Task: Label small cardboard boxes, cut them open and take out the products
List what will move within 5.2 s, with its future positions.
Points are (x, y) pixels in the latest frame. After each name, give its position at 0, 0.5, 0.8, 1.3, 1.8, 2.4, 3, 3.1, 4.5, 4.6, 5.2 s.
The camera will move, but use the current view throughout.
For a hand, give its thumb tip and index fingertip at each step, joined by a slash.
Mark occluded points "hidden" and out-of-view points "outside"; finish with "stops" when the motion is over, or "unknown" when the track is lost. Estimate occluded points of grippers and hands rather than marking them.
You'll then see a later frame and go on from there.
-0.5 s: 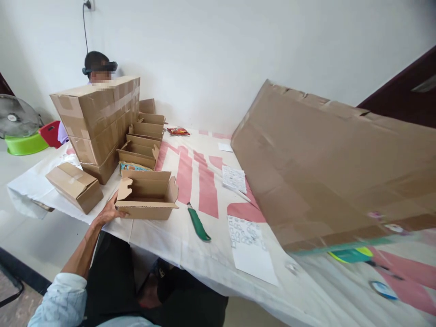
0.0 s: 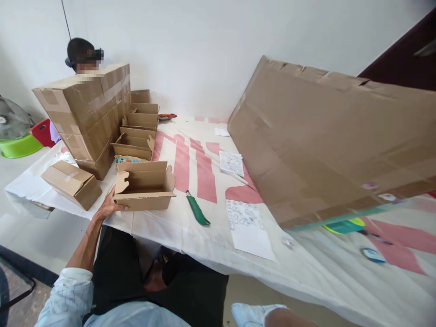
empty open small cardboard box: (144, 186) (144, 187) (145, 190) (145, 191) (130, 169) (131, 171) (132, 164) (132, 162) (137, 140) stops
open small cardboard box with tabbed flaps: (134, 144) (134, 144) (134, 144) (134, 144) (134, 144) (134, 144) (134, 144) (134, 144) (140, 116) stops
left hand: (129, 206)/(126, 183) (128, 207)/(124, 182) (128, 208)/(127, 184) (121, 206)/(122, 189) (117, 181)/(111, 170) (131, 195)/(127, 195) (136, 181)/(132, 186) (137, 177)/(133, 183) (143, 152)/(140, 156) (143, 152)/(140, 156) (142, 188)/(142, 186)

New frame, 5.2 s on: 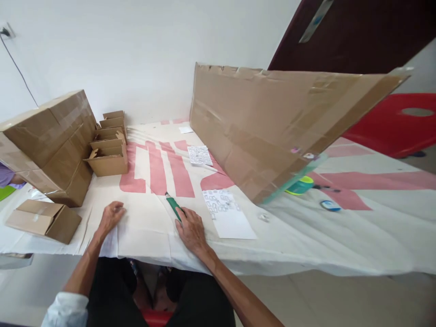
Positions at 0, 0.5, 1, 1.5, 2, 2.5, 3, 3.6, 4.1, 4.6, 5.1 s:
small taped cardboard box: (45, 221) (45, 221) (45, 221) (45, 221) (45, 221) (53, 221) (129, 232) (136, 236) (145, 234) (146, 233) (141, 249)
small white label scrap: hidden hidden hidden hidden hidden hidden hidden hidden (70, 300) (70, 300) (105, 280)
left hand: (123, 208)/(123, 206) (134, 238)/(137, 231) (136, 251)/(139, 243) (137, 258)/(140, 251) (90, 251)/(90, 242) (31, 220)/(26, 221) (102, 255)/(99, 220) (113, 269)/(105, 223) (122, 276)/(106, 228) (127, 276)/(110, 231) (144, 282)/(119, 232)
right hand: (178, 219)/(174, 208) (180, 218)/(176, 208) (188, 223)/(186, 214) (189, 226)/(186, 214) (185, 228)/(185, 218) (184, 228)/(184, 215) (186, 229)/(186, 218) (156, 239)/(158, 223) (172, 235)/(172, 220) (178, 231)/(177, 217) (123, 260)/(121, 260)

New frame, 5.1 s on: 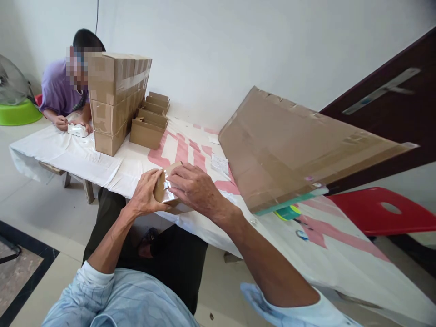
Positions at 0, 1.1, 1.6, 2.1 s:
small taped cardboard box: (170, 193) (173, 195) (179, 189) hidden
small white label scrap: (167, 185) (163, 184) (180, 164) (239, 188)
right hand: (170, 185)/(166, 186) (169, 185)/(166, 187) (177, 165)/(183, 173) (229, 189)/(229, 197)

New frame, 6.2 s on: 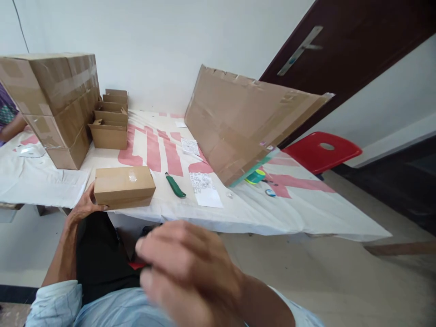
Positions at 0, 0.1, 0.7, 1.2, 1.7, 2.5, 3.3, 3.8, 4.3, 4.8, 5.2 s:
green utility knife: (175, 186) (175, 186) (175, 186) (175, 186) (175, 186) (175, 186) (174, 177) (148, 198) (142, 195) (151, 191) (189, 171)
small taped cardboard box: (124, 187) (125, 188) (127, 193) (132, 195) (129, 200) (129, 202) (131, 203) stops
left hand: (110, 205)/(104, 179) (110, 208)/(104, 179) (111, 203)/(100, 175) (112, 218)/(100, 189) (104, 215)/(94, 200) (109, 216)/(105, 200) (112, 217)/(109, 195) (113, 216)/(110, 195) (114, 217)/(111, 194) (114, 213)/(111, 194) (114, 215)/(108, 187)
right hand: (153, 272)/(138, 289) (158, 219)/(144, 218) (159, 192)/(157, 190) (159, 196)/(156, 187) (157, 205)/(153, 191) (155, 209)/(153, 194) (179, 181)/(175, 180) (150, 196)/(151, 200) (147, 193)/(150, 195) (152, 191)/(159, 191) (190, 174)/(185, 174)

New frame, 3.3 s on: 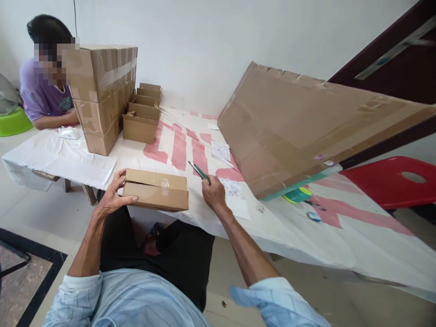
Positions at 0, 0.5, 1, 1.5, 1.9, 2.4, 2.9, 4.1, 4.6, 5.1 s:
green utility knife: (202, 174) (181, 185) (172, 182) (181, 181) (227, 167) (196, 190) hidden (216, 201) stops
small taped cardboard box: (156, 190) (157, 191) (157, 192) (157, 190) (158, 190) (159, 184) (158, 183) (157, 181) (160, 180) (161, 179)
left hand: (138, 198)/(136, 179) (139, 198)/(137, 179) (140, 198)/(138, 178) (140, 195)/(138, 178) (140, 197)/(136, 171) (141, 191)/(135, 161) (141, 192)/(135, 159) stops
right hand: (205, 179)/(201, 178) (179, 185)/(178, 189) (176, 182)/(177, 185) (181, 181)/(187, 183) (226, 171)/(219, 170) (199, 189)/(196, 186) (172, 183)/(170, 178) (176, 193)/(169, 195) (192, 179)/(187, 182) (186, 182)/(187, 185)

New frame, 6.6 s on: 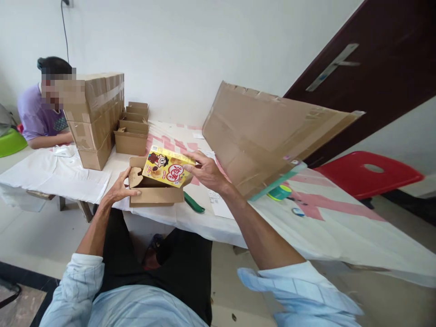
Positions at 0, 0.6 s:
left hand: (140, 192)/(132, 166) (148, 178)/(147, 158)
right hand: (180, 166)/(177, 156) (173, 158)/(169, 147)

